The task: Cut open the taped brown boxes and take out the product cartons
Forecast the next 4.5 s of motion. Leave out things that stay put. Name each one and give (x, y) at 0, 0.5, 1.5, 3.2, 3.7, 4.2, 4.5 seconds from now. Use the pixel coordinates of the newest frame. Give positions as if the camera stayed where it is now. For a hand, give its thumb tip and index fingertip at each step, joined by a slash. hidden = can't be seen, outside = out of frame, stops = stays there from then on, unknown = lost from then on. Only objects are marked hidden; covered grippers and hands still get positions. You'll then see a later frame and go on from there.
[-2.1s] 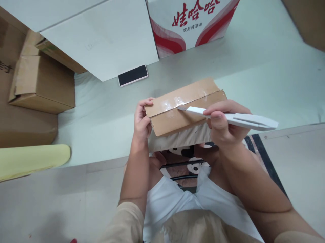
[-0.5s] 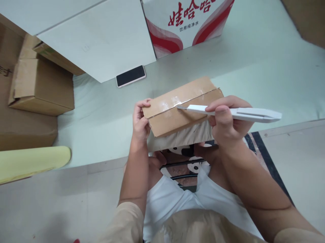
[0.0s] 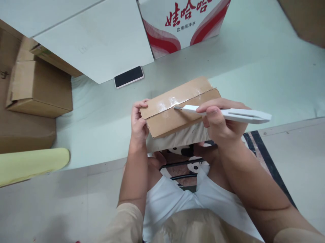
plain brown cardboard box: (179, 107) (179, 107) (179, 108) (183, 109) (192, 108) (187, 111) (185, 107)
white utility knife: (224, 113) (224, 113) (230, 108) (223, 84) (220, 82) (215, 78) hidden
left hand: (150, 117)/(145, 108) (151, 118)/(145, 108) (151, 117)/(144, 110) (144, 104)/(138, 114) (153, 114)/(163, 110) (144, 116)/(162, 112) (130, 111)/(145, 108)
right hand: (207, 108)/(194, 114) (210, 107)/(195, 114) (215, 101)/(199, 107) (209, 100)/(216, 97) (229, 92)/(219, 94) (239, 99)/(206, 109) (243, 98)/(217, 106)

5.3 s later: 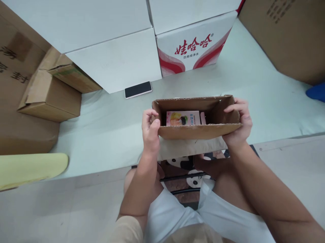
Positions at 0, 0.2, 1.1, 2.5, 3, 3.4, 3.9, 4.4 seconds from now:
plain brown cardboard box: (196, 120) (194, 121) (193, 118) (183, 132) (184, 131) (181, 130) (181, 131) (182, 133)
pink product carton: (185, 119) (185, 119) (185, 119) (185, 119) (185, 119) (178, 121) (162, 125) (174, 123)
left hand: (158, 118)/(157, 117) (158, 123)/(162, 120) (158, 124)/(162, 123) (161, 131)/(164, 133) (164, 128)/(168, 128) stops
right hand: (245, 114)/(224, 115) (242, 115)/(218, 115) (227, 90)/(209, 100) (208, 128)/(208, 130) (188, 130)/(193, 131) (173, 128)/(193, 130) (154, 135)/(173, 130) (175, 126)/(182, 126)

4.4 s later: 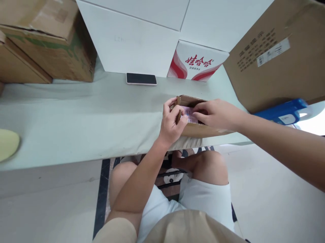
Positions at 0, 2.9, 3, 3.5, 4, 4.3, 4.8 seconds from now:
plain brown cardboard box: (201, 122) (178, 101) (169, 101) (111, 103) (110, 99) stops
pink product carton: (189, 115) (258, 143) (242, 143) (206, 144) (204, 147) (202, 137) (188, 123)
left hand: (185, 115)/(184, 117) (148, 112)/(154, 122) (132, 110)/(140, 122) (76, 118)/(84, 126) (191, 134)/(188, 127) (192, 153)/(190, 123) (185, 124)/(179, 113)
right hand: (192, 117)/(193, 119) (281, 144)/(267, 126) (260, 141)/(250, 131) (219, 142)/(223, 143) (218, 142)/(219, 140) (213, 132)/(216, 124) (201, 122)/(198, 108)

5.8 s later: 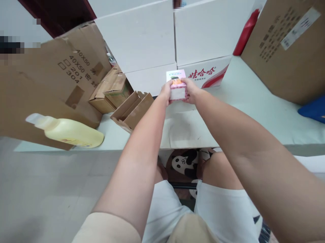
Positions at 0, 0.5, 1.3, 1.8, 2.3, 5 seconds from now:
plain brown cardboard box: (132, 111) (132, 111) (132, 111) (132, 111) (132, 111) (242, 77)
pink product carton: (177, 85) (200, 87) (234, 89) (230, 79) hidden hidden
left hand: (173, 80)/(177, 85) (190, 108)/(190, 111) (181, 115)/(179, 119) (179, 113)/(176, 120) (179, 112)/(175, 118) (172, 113)/(165, 119)

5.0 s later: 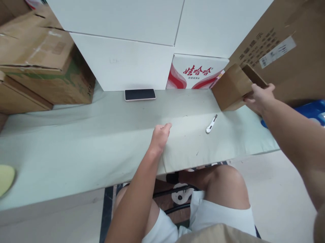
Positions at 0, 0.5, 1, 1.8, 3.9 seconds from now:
plain brown cardboard box: (236, 88) (228, 74) (226, 85) stops
brown box with printed logo and green tape: (51, 68) (51, 68) (51, 68) (59, 73) (174, 122)
left hand: (170, 125)/(162, 134) (163, 122)/(156, 132) (146, 129)/(136, 142) (119, 128)/(107, 142) (152, 123)/(143, 110)
right hand: (249, 88)/(261, 82) (225, 81)/(232, 79) (155, 89)/(155, 77) (47, 95)/(42, 78) unknown

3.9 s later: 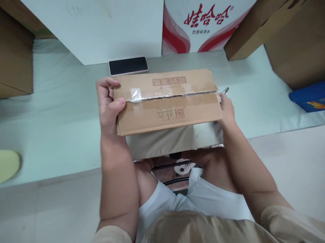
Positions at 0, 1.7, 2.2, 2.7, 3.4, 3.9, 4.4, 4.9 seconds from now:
white utility knife: hidden (241, 117) (232, 139) (219, 140) (227, 143) (220, 142) (215, 141) (221, 141)
brown box with printed logo and green tape: (168, 101) (198, 109) stops
left hand: (125, 105)/(114, 86) (157, 110)/(157, 94) (155, 108)/(155, 93) (156, 107)/(155, 92) (156, 106)/(155, 92) (156, 110)/(154, 92) (158, 110)/(154, 92) (158, 112)/(154, 92)

